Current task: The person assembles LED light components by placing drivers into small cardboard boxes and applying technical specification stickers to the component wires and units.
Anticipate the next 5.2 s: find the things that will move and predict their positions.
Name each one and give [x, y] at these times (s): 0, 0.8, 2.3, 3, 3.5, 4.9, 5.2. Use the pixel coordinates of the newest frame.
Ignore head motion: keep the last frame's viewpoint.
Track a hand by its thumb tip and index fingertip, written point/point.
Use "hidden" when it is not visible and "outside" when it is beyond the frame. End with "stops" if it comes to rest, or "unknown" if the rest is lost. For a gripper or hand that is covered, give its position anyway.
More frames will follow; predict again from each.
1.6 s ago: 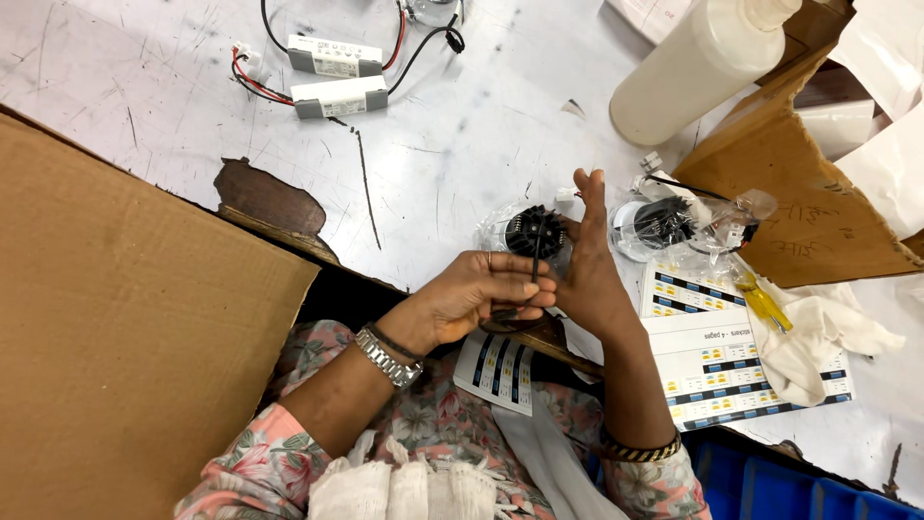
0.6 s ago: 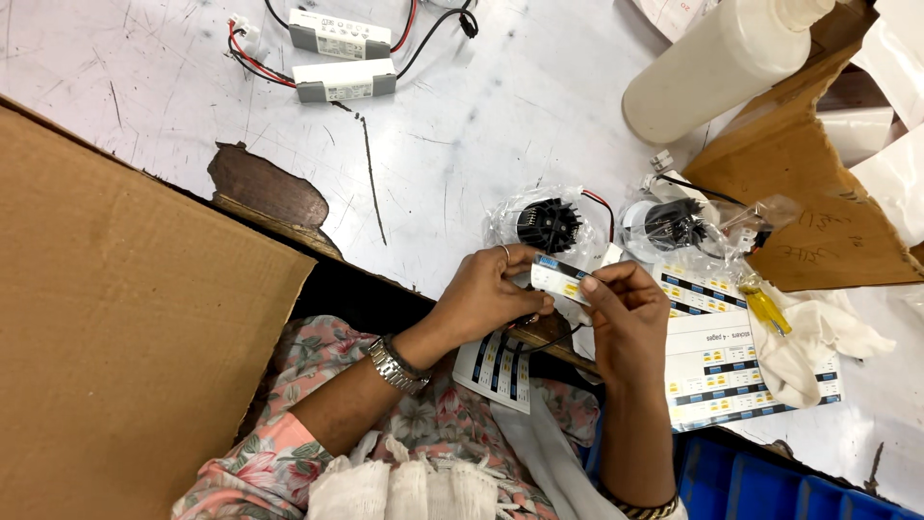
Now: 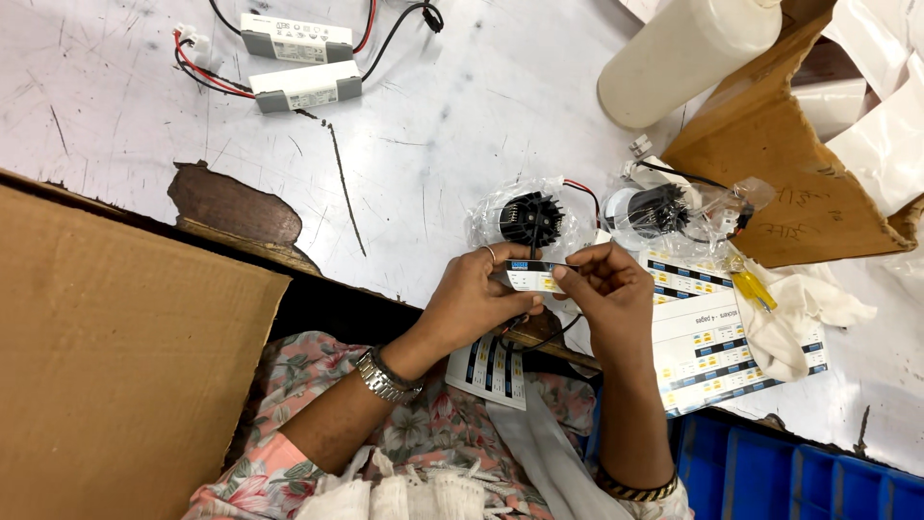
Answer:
left hand: [535, 299]/[533, 262] [537, 301]/[534, 261] [535, 296]/[530, 258] [532, 294]/[530, 256] [508, 271]/[501, 252] [546, 263]/[538, 279] [542, 263]/[537, 282]
right hand: [559, 271]/[571, 263] [553, 280]/[572, 249] [534, 271]/[570, 226] [534, 275]/[574, 242] [545, 275]/[592, 221] [557, 271]/[612, 214] [557, 270]/[613, 213]

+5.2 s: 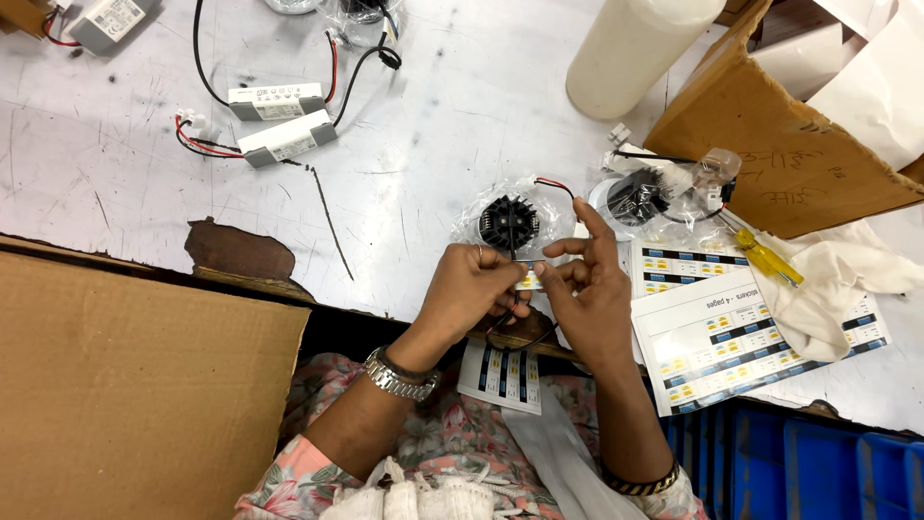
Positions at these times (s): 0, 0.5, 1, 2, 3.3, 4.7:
black finned LED light with wired white driver: [508, 224] [508, 224] [513, 227] outside hidden hidden
long sheet of specification stickers: [501, 376] [501, 376] [501, 376] [501, 376] [505, 387] [526, 438]
left hand: [523, 265]/[524, 284] [519, 265]/[521, 281] [530, 270]/[524, 294] outside [491, 387]/[463, 380] [517, 503]/[528, 496]
right hand: [538, 269]/[580, 204] [550, 266]/[579, 207] [536, 282]/[567, 218] [606, 315]/[610, 290] [597, 390]/[583, 372] [584, 437]/[567, 405]

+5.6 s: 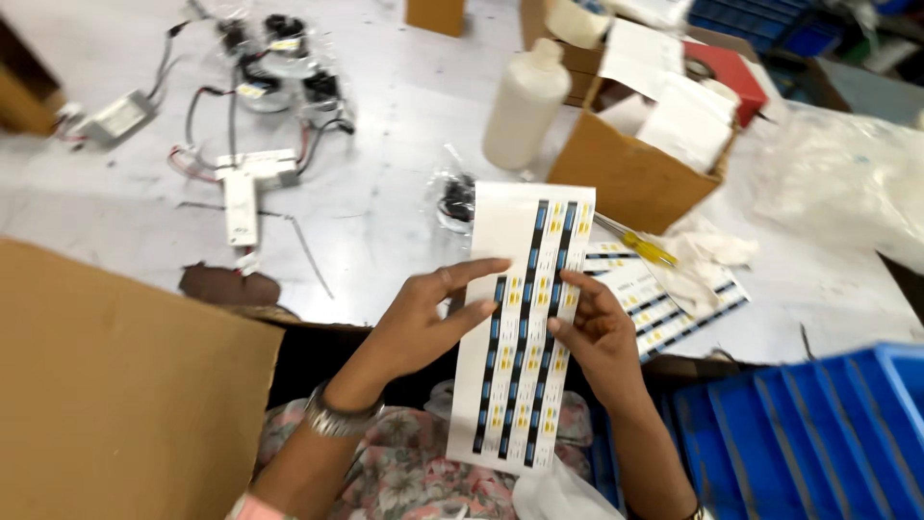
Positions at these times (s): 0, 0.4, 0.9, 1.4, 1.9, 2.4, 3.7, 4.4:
black finned LED light with wired white driver: [458, 201] [458, 201] [458, 201] [458, 201] [458, 201] [458, 201] [469, 201] [434, 182]
long sheet of specification stickers: [523, 325] [538, 353] [556, 357] [573, 344] [582, 311] [631, 263] [606, 251] [606, 251]
black, blue and yellow specification sticker: hidden hidden hidden hidden hidden [742, 314] [750, 177] [607, 271]
left hand: [492, 316]/[504, 269] [517, 315]/[521, 294] [551, 326]/[534, 327] [559, 290]/[579, 268] [569, 276]/[593, 259] [601, 242]/[591, 218] [466, 230]/[495, 185] [436, 221]/[407, 163]
right hand: [554, 323]/[565, 274] [572, 333]/[589, 290] [558, 333]/[557, 309] [572, 321]/[585, 310] [603, 329]/[614, 316] [675, 338]/[764, 330] [570, 282]/[711, 217] [541, 335]/[624, 274]

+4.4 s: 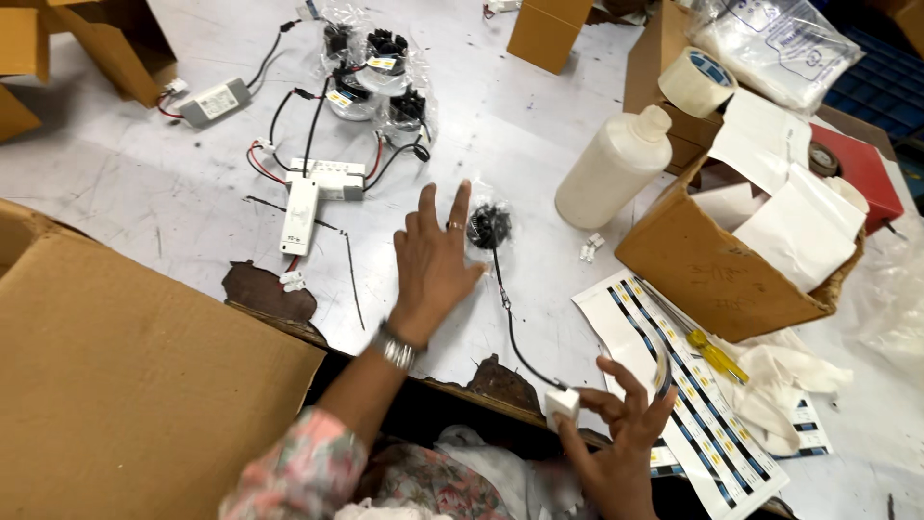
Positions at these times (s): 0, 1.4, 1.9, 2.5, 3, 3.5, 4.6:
black finned LED light with wired white driver: [488, 225] [497, 301] [506, 320] [509, 323] [511, 316] [514, 320] [506, 301]
black, blue and yellow specification sticker: [661, 370] [530, 286] [544, 221] [552, 255] [550, 241] [550, 244] [591, 230]
left hand: [480, 264]/[464, 198] [502, 362]/[513, 342] [507, 340]/[482, 336] [467, 311]/[471, 303] [503, 350]/[492, 344] [502, 357]/[486, 354] [522, 320]/[490, 286]
right hand: [569, 417]/[684, 384] [544, 325]/[551, 283] [514, 291]/[568, 240] [509, 359]/[582, 276] [532, 338]/[583, 257] [526, 348]/[575, 265] [515, 323]/[598, 260]

